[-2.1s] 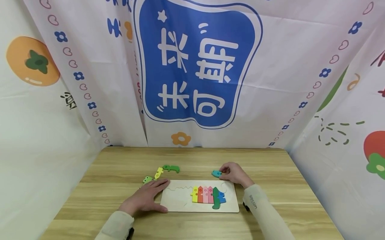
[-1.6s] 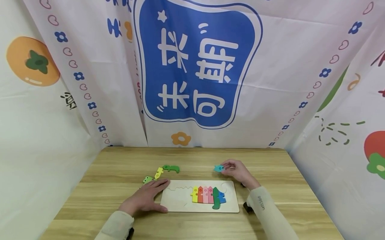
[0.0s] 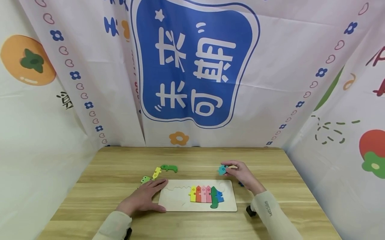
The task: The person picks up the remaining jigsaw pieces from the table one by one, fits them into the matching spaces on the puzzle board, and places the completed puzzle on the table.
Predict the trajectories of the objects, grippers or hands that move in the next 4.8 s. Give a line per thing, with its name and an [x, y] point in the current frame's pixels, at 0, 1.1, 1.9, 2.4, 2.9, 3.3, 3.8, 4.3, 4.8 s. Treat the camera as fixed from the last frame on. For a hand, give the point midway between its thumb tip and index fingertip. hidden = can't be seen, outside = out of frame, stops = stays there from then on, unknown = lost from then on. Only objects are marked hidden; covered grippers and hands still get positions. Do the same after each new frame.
light blue puzzle piece: [223, 170] [226, 192] stops
right hand: [218, 167] [221, 188] [221, 191] [220, 193] [220, 192] [220, 192] [227, 181] [241, 173] [236, 180]

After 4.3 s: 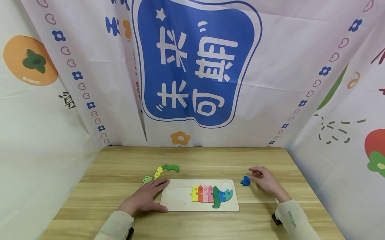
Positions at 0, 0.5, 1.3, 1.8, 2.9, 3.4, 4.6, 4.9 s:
dark blue tail puzzle piece: [245, 181] [246, 180] [245, 179] [243, 179] [240, 171] [238, 173] [234, 173] [231, 180]
right hand: [243, 173] [238, 180] [236, 179] [235, 178] [233, 170] [230, 172] [227, 172] [224, 179]

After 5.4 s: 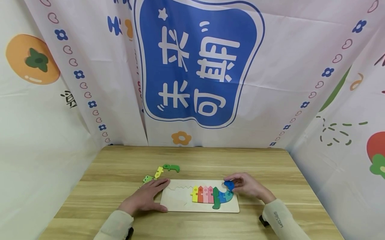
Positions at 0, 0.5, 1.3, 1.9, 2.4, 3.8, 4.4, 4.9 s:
green leg puzzle piece: [172, 167] [172, 167] [172, 167] [172, 167] [172, 167] [172, 167] [173, 167] [181, 168]

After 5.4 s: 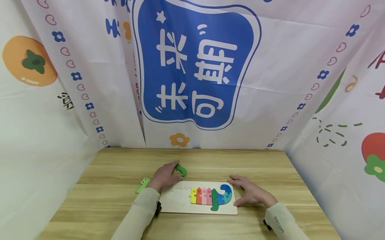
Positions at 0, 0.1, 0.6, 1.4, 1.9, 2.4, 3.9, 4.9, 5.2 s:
green leg puzzle piece: [181, 169] [181, 170] [181, 172] [179, 171] [176, 167] [175, 165] [177, 175] [188, 196] [188, 196]
left hand: [176, 170] [176, 170] [177, 175] [175, 171] [172, 168] [170, 166] [172, 176] [183, 195] [184, 196]

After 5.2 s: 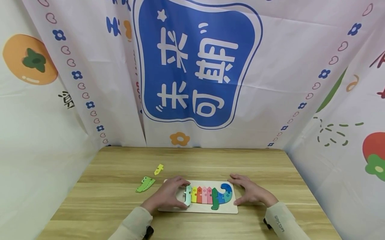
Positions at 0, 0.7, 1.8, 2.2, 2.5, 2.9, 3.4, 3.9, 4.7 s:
left hand: [185, 195] [186, 196] [186, 197] [186, 197] [186, 195] [178, 182] [158, 172] [156, 173] [158, 176]

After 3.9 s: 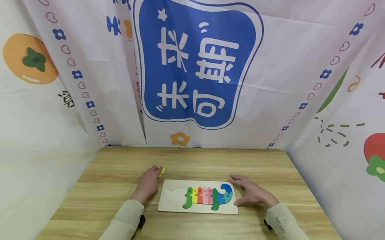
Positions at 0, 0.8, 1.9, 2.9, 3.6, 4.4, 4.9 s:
yellow puzzle piece: [162, 172] [161, 176] [160, 172] [165, 169] [168, 171] [180, 190] [184, 194]
left hand: [156, 173] [158, 176] [155, 172] [161, 169] [164, 171] [176, 191] [181, 194]

